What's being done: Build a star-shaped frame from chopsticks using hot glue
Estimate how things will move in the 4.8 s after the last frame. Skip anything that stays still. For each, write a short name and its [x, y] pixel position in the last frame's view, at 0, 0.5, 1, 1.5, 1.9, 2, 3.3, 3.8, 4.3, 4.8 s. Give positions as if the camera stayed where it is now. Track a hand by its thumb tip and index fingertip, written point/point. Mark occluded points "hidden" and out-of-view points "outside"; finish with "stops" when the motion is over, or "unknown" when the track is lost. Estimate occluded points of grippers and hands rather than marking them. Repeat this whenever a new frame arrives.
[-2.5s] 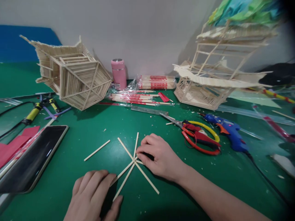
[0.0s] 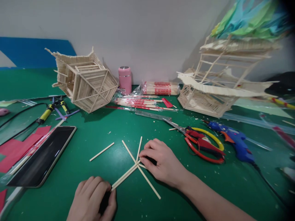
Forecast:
loose short wooden chopstick: [124, 178] [131, 181] [138, 185] [147, 189] [148, 185] [148, 184] [147, 183] [146, 182] [146, 182] [147, 185]
right hand: [142, 157]/[139, 160] [146, 154]/[142, 157] [158, 174]/[153, 174] [151, 212]/[159, 197] [154, 205]/[159, 194] [154, 204]/[159, 194] [159, 201]/[160, 196] [161, 196]/[158, 196] [161, 195]/[157, 196] [164, 195]/[158, 196]

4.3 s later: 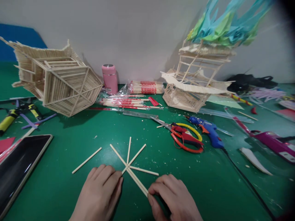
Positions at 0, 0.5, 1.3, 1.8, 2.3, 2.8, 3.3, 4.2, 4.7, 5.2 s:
loose short wooden chopstick: [138, 184] [139, 187] [138, 189] [136, 190] [135, 192] [133, 195] stops
left hand: [118, 178]/[123, 178] [119, 178]/[123, 175] [102, 186]/[107, 178] [107, 185]/[113, 178] [111, 191]/[118, 182] [112, 192]/[119, 181] [112, 191]/[120, 180] [115, 188]/[121, 176] [125, 174]/[133, 165] [123, 176]/[134, 165]
right hand: [153, 193]/[150, 196] [156, 193]/[150, 196] [157, 205]/[149, 207] [151, 203]/[146, 209] unknown

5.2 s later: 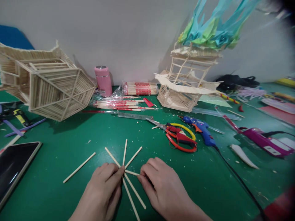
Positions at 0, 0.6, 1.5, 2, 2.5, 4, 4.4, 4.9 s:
loose short wooden chopstick: [131, 199] [131, 199] [131, 199] [131, 199] [131, 199] [129, 208] stops
left hand: [119, 181]/[130, 169] [118, 181]/[126, 171] [119, 182]/[128, 172] [118, 181]/[127, 173] [116, 176]/[129, 171] [120, 185]/[129, 185] [120, 183]/[129, 182] [122, 182]/[131, 180]
right hand: [143, 173]/[144, 181] [137, 189]/[136, 193] [133, 185]/[131, 193] [131, 184]/[130, 193] [131, 184]/[129, 193] [131, 182]/[130, 190] [149, 197]/[141, 179] outside/[140, 174]

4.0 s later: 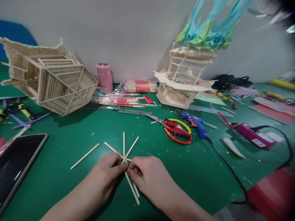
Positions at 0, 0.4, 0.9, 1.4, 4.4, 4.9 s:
right hand: [132, 168]/[132, 175] [149, 180]/[141, 165] [142, 201]/[141, 162] [139, 198]/[139, 161] [143, 196]/[141, 162] [143, 196]/[141, 163]

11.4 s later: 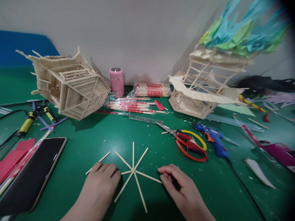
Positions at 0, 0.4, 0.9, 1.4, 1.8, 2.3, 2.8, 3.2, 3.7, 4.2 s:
loose short wooden chopstick: [121, 174] [119, 174] [119, 174] [120, 172] [122, 163] stops
left hand: [114, 172]/[118, 178] [103, 175]/[109, 171] [106, 178]/[111, 179] [109, 171]/[112, 174] [116, 170]/[120, 166] [113, 166]/[118, 159] [114, 160]/[115, 154] [115, 160]/[115, 153] stops

